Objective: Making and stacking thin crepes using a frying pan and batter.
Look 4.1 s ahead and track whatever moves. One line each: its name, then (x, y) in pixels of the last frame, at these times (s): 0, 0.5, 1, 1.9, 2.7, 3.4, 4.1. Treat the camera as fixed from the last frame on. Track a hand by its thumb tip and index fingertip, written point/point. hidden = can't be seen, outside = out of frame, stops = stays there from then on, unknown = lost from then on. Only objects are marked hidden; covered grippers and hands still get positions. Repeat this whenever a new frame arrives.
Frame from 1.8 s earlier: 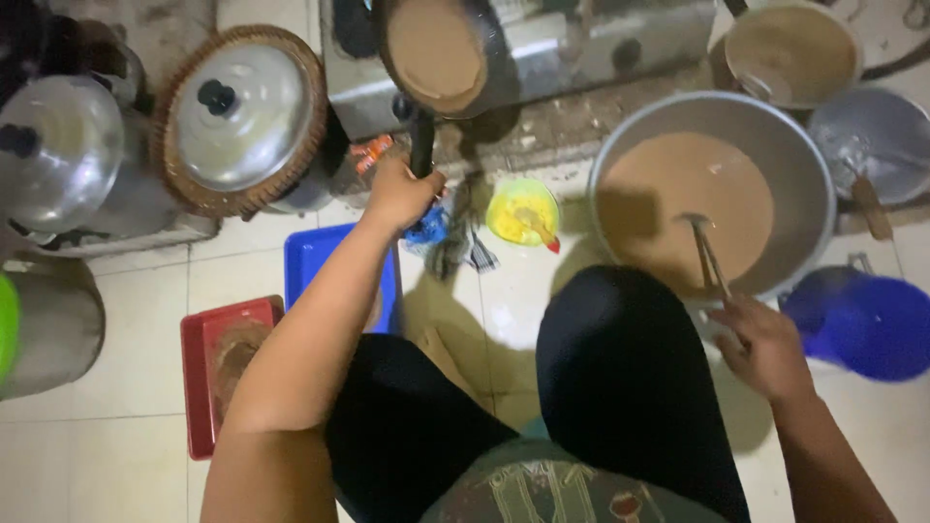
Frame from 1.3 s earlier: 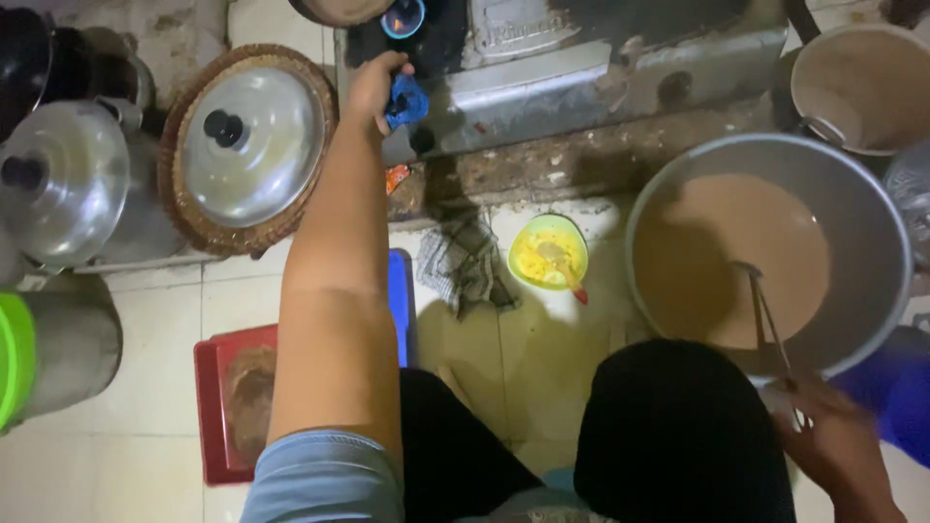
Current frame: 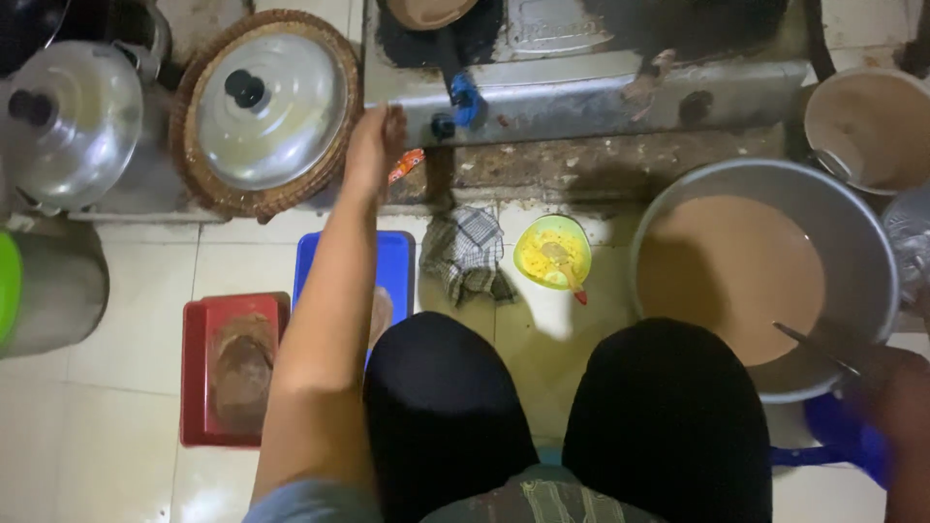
round brown crepe: (379, 314) (379, 314) (379, 314) (368, 303) (284, 309) (229, 334) (227, 309)
left hand: (378, 105)/(401, 112) (395, 443)/(402, 450) (354, 452)/(361, 450) (349, 300)/(337, 296) (300, 327)/(295, 323) (264, 333)/(232, 330) (338, 335)/(330, 330)

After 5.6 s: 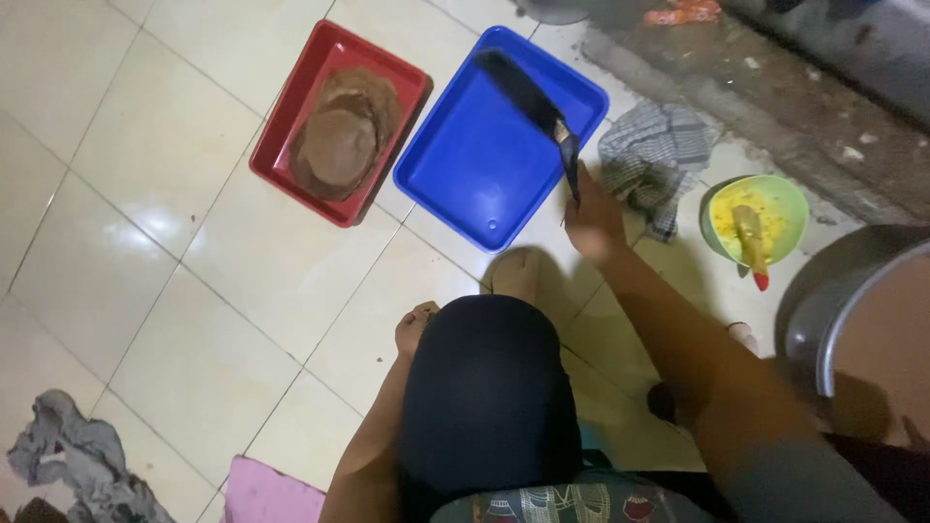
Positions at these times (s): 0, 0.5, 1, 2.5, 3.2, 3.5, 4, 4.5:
black frying pan: (520, 90) (486, 139) (499, 128) outside outside outside (821, 23) (820, 4)
red-tipped pastry brush: (753, 244) (753, 244) (753, 244) (761, 224) (842, 199) (752, 239) (914, 20) (833, 66)
left hand: (423, 307)/(431, 310) (407, 309)/(415, 309) (402, 313)/(409, 313) (482, 179)/(474, 189) (669, 171)/(654, 179) (676, 158)/(660, 166) (683, 182)/(659, 193) (666, 184)/(649, 193)
right hand: (572, 197)/(580, 158) (551, 216)/(554, 175) (560, 206)/(562, 167) (739, 218)/(757, 219) (844, 233)/(838, 217) (769, 259)/(769, 245) (869, 95)/(886, 37) (821, 129)/(822, 72)

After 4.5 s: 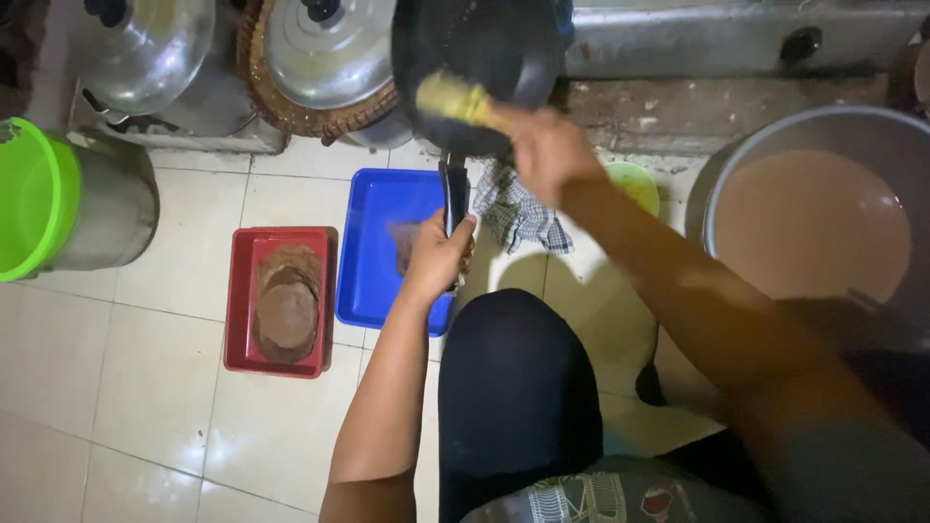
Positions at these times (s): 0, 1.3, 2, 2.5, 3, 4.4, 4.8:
black frying pan: (477, 70) (516, 62) outside (716, 29) (753, 78) (748, 88) (743, 96)
metal ladle: (883, 312) (883, 312) (883, 312) (850, 273) (803, 219) (781, 234) (856, 224)
red-tipped pastry brush: (477, 109) (620, 229) (675, 202) stops
left hand: (473, 216)/(469, 227) (495, 202)/(488, 205) (607, 113)/(584, 107) (652, 165)/(633, 182) (678, 191)/(659, 196) (675, 190)/(660, 189) (667, 189)/(651, 182)
right hand: (523, 135)/(500, 105) (628, 232)/(625, 219) outside (874, 282)/(858, 287) (812, 262)/(815, 262) (760, 271)/(769, 263) (836, 281)/(843, 273)

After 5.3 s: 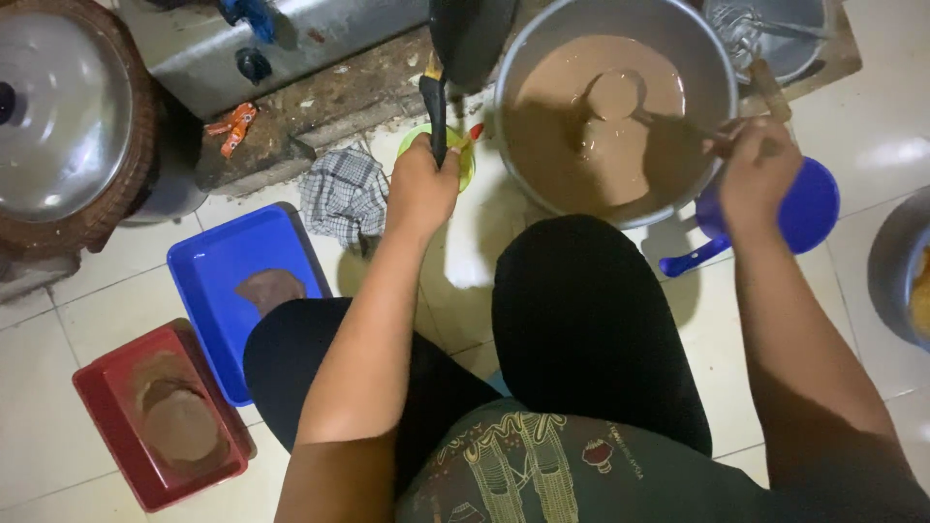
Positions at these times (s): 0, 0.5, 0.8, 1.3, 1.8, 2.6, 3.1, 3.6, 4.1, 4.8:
black frying pan: (472, 35) (471, 25) (469, 27) (512, 57) (568, 49) (538, 74) (515, 38) (462, 98) (514, 66) (433, 42)
metal ladle: (676, 122) (708, 108) (710, 115) (766, 101) (668, 28) (730, 24) (784, 97) (723, 148) (739, 152) (713, 157)
left hand: (453, 149)/(441, 152) (452, 147)/(440, 152) (452, 149)/(440, 156) (489, 159)/(494, 180) (522, 156)/(522, 187) (493, 164)/(487, 189) (497, 189)/(485, 197) (434, 206)/(425, 220) (492, 219)/(491, 220) (416, 185)/(416, 185)
right hand: (757, 122)/(732, 133) (818, 116)/(779, 141) (832, 115)/(794, 144) outside/(885, 120) (774, 25)/(745, 42) outside/(885, 49) outside/(903, 146) (843, 164)/(808, 175) (854, 180)/(817, 192) (819, 176)/(789, 188)

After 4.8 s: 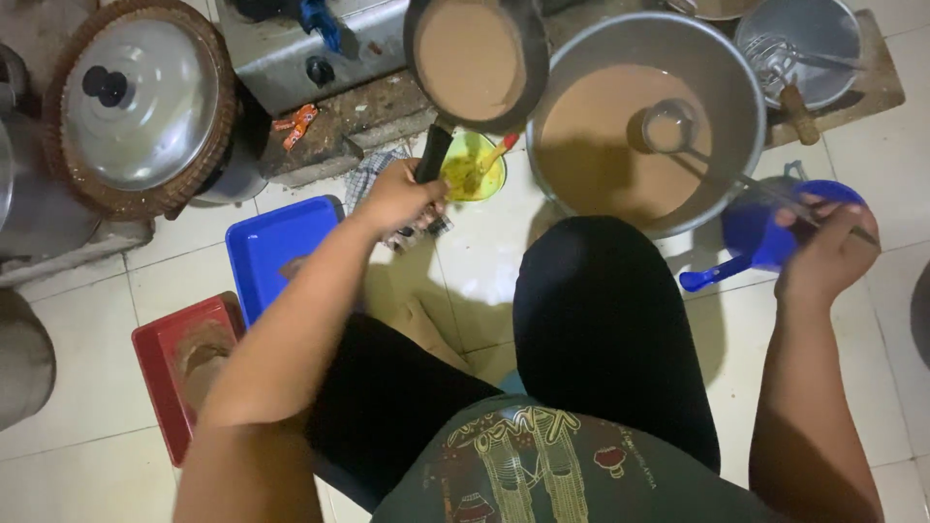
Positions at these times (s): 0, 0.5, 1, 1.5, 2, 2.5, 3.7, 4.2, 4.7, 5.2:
black frying pan: (475, 57) (523, 136) (532, 40) (471, 35) (493, 125) outside outside hidden hidden hidden
metal ladle: (741, 180) (732, 188) (729, 180) (720, 180) (710, 189) (708, 183) (694, 185) (680, 177) (714, 163) (729, 172)
left hand: (448, 187)/(448, 188) (455, 224)/(440, 240) (537, 210)/(531, 200) (430, 173)/(420, 171) (408, 219)/(397, 226) (502, 161)/(487, 165) outside outside outside outside
right hand: (852, 205)/(821, 216) (833, 207)/(805, 212) (837, 207)/(803, 217) (818, 208)/(787, 221) (803, 209)/(775, 218) (794, 211)/(767, 218) (756, 209)/(751, 215) (760, 214)/(760, 216) (773, 188)/(775, 182) (768, 191)/(778, 180)

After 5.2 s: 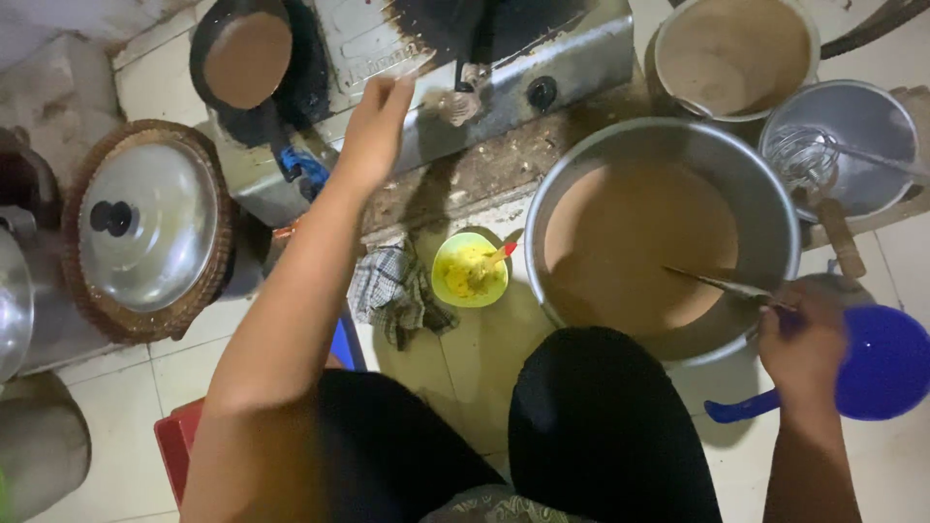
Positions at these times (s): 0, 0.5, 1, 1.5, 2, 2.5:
metal ladle: (724, 285) (677, 324) hidden hidden hidden hidden
creased dark brown crepe: (320, 380) (320, 380) (320, 380) (319, 352) (310, 368) (248, 374)
left hand: (408, 80)/(404, 90) (468, 505)/(474, 470) (234, 498)/(247, 486) (298, 429)/(303, 424) (293, 362)/(290, 336) (253, 383)/(241, 379)
right hand: (765, 312)/(776, 302) (719, 305)/(733, 290) (394, 331)/(393, 316) (335, 331)/(332, 326) (325, 349)/(323, 341) (264, 364)/(260, 364)

